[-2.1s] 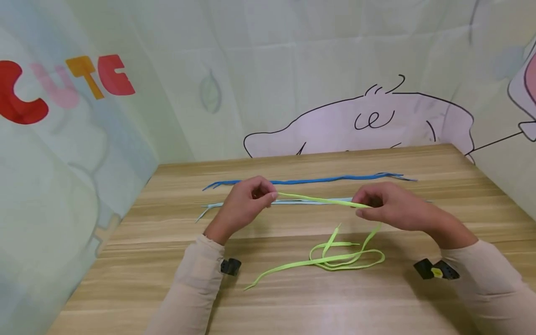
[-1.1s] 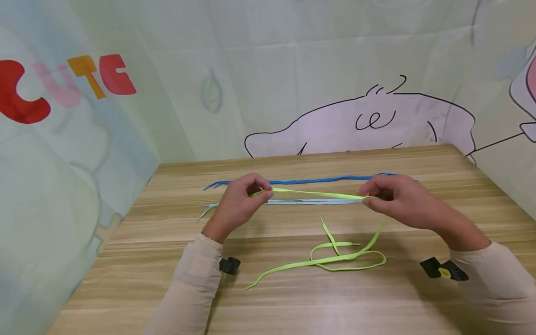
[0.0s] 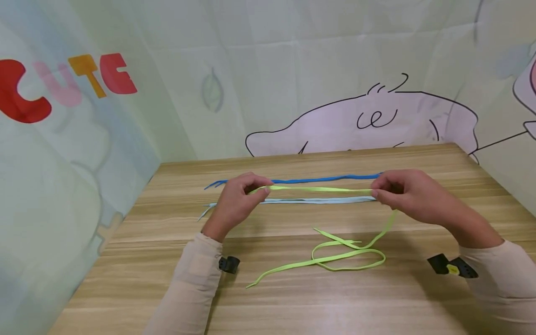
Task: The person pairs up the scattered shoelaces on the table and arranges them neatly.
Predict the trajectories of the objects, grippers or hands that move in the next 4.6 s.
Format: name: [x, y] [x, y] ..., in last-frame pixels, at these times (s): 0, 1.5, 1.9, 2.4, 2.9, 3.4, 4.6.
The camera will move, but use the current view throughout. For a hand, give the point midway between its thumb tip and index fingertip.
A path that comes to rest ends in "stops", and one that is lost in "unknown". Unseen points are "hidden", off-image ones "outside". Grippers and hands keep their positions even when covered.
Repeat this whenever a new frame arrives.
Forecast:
neon green shoelace: [332, 190] [328, 189] [327, 191] [325, 191] [324, 189] [322, 189] [318, 198]
left hand: [261, 187] [250, 191] [248, 194] [241, 194] [235, 191] [231, 190] [226, 198]
right hand: [361, 195] [372, 190] [374, 190] [376, 189] [381, 187] [382, 187] [381, 195]

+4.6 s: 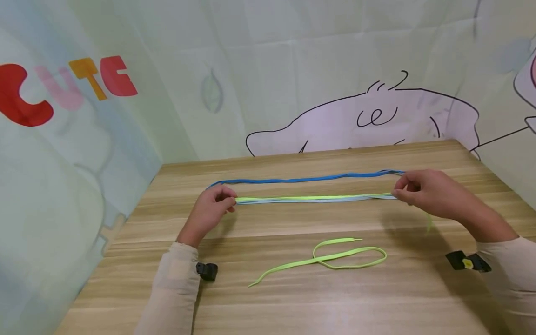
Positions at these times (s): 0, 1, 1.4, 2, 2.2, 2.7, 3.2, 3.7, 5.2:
neon green shoelace: [318, 197] [318, 215] [318, 222] stops
left hand: [227, 198] [221, 211] [220, 214] [220, 216] [221, 215] [223, 210] [231, 210] [236, 210] [246, 217]
right hand: [381, 193] [389, 207] [396, 211] [400, 214] [400, 212] [397, 207] [392, 199] [382, 198] [368, 205]

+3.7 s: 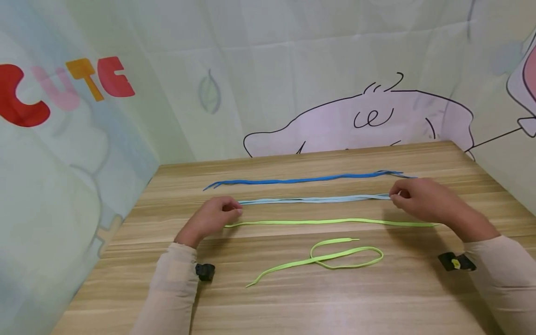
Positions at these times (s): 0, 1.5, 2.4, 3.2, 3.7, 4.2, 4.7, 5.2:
neon green shoelace: [343, 253] [343, 253] [343, 253] [342, 254] [337, 254] [329, 241] [328, 231] [326, 228]
left hand: [233, 211] [244, 218] [255, 223] [258, 225] [258, 225] [272, 230] [288, 237] [294, 244]
right hand: [379, 198] [365, 205] [333, 238] [337, 254] [331, 253] [319, 239] [318, 229] [318, 227]

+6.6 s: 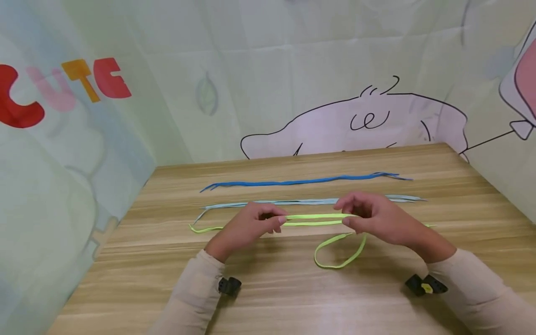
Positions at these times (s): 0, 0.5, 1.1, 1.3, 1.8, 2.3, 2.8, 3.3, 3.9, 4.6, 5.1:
neon green shoelace: [337, 216] [337, 205] [334, 195] [333, 194] [328, 191] [326, 190] [322, 193] [323, 192] [321, 193] [318, 201] [314, 216]
left hand: [278, 219] [268, 209] [255, 197] [252, 197] [249, 196] [247, 195] [241, 195] [235, 195] [230, 195] [226, 198] [226, 203]
right hand: [329, 215] [336, 207] [347, 196] [351, 194] [361, 187] [366, 185] [371, 188] [377, 186] [385, 183] [384, 193] [378, 200]

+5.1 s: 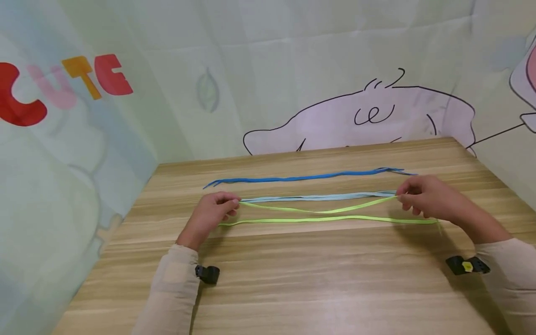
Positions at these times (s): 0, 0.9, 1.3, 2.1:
left hand: [229, 200] [223, 211] [222, 216] [219, 223]
right hand: [383, 197] [385, 212] [387, 214] [383, 216]

